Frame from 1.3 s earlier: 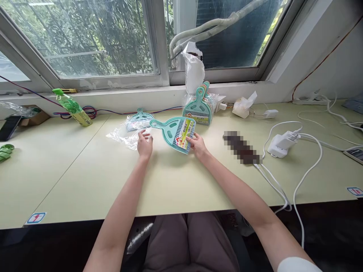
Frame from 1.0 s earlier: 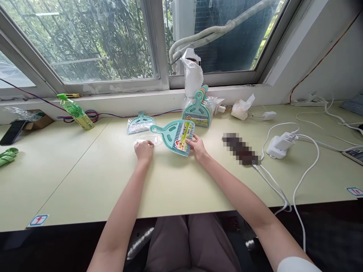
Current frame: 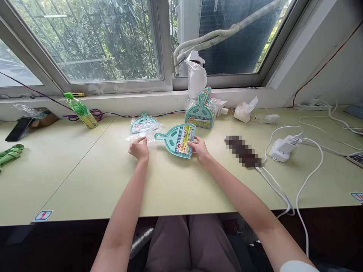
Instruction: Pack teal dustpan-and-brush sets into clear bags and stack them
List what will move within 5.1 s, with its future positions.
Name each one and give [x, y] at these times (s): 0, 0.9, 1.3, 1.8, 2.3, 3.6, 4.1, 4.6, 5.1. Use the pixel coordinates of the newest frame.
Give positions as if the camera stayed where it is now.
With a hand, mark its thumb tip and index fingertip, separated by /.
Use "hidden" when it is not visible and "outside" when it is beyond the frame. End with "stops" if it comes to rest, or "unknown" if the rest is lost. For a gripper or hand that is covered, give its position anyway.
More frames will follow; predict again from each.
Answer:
teal dustpan-and-brush set: [179, 141] [186, 138] [180, 139] [180, 135] [185, 133] [184, 133] [182, 137] [180, 138] [179, 136]
clear plastic bag: [144, 134] [155, 124] [162, 124] [157, 120] [168, 128] [174, 128] [172, 135] [172, 138] [169, 136]
left hand: [145, 139]/[145, 138] [159, 137]/[161, 135] [163, 137]/[166, 136] [155, 131]/[161, 130] [177, 141]/[182, 140] [179, 141]/[173, 144] [177, 147]/[180, 143] [178, 151]/[178, 152] [179, 151]/[179, 139]

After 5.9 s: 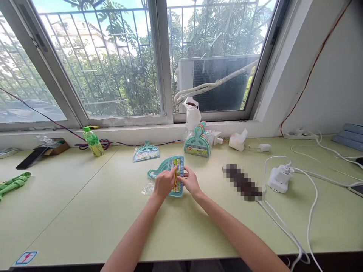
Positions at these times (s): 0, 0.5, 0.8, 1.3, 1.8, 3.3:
teal dustpan-and-brush set: [171, 172] [184, 162] [178, 164] [182, 162] stops
clear plastic bag: [159, 178] [159, 162] [173, 161] [180, 163] stops
left hand: [174, 174]/[176, 167] [165, 166]/[153, 161] [176, 169]/[175, 164] [177, 169]/[178, 164] [176, 167]/[178, 165] [180, 172]/[177, 168]
right hand: [177, 176]/[179, 169] [187, 166]/[193, 164] [183, 168]/[188, 166] [185, 167]/[190, 165] [185, 167]/[189, 164] [185, 170]/[190, 166]

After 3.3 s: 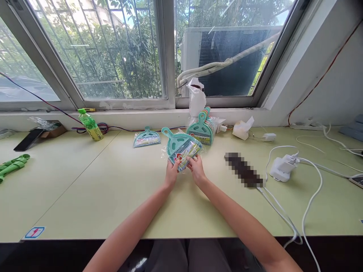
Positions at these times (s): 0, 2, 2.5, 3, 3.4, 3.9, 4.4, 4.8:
teal dustpan-and-brush set: [183, 149] [180, 155] [179, 155] [183, 151] [186, 150] [185, 149] [177, 147] [175, 152]
clear plastic bag: [181, 150] [179, 157] [178, 157] [182, 152] [186, 152] [185, 151] [177, 152] [175, 155]
right hand: [187, 157]/[191, 153] [185, 158]/[191, 156] [184, 158]/[190, 156] [188, 155]/[194, 153] [188, 156]/[194, 154] [187, 156]/[193, 154] [194, 157]/[190, 154] [193, 154]/[191, 155]

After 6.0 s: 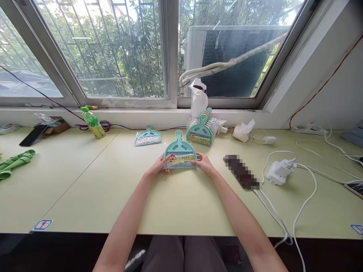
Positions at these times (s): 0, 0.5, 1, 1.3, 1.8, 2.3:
teal dustpan-and-brush set: [180, 153] [178, 151] [181, 149] [180, 151] [183, 149] [200, 134]
clear plastic bag: [180, 156] [178, 153] [181, 152] [181, 153] [183, 151] [200, 137]
left hand: [170, 156]/[171, 152] [166, 154]/[167, 152] [169, 155]/[169, 151] [172, 156]/[169, 153] [172, 155]/[171, 153] [188, 142]/[185, 135]
right hand: [191, 161]/[192, 152] [189, 162]/[188, 152] [192, 157]/[191, 150] [191, 157]/[192, 152] [194, 156]/[194, 150] [211, 145]/[212, 141]

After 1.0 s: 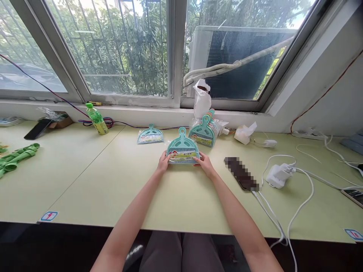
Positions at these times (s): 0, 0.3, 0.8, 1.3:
teal dustpan-and-brush set: [183, 150] [182, 151] [185, 149] [202, 135]
clear plastic bag: [183, 152] [182, 153] [185, 151] [202, 138]
left hand: [171, 154]/[171, 151] [174, 155]/[171, 152] [174, 155]/[173, 153] [189, 142]/[187, 136]
right hand: [193, 157]/[193, 151] [193, 158]/[194, 152] [196, 157]/[196, 151] [212, 147]/[214, 142]

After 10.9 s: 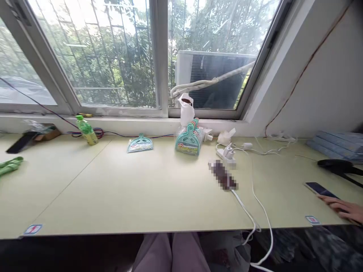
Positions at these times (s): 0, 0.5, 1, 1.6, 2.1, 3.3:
teal dustpan-and-brush set: [140, 144] [140, 144] [140, 144] [140, 144] [140, 144] [173, 162]

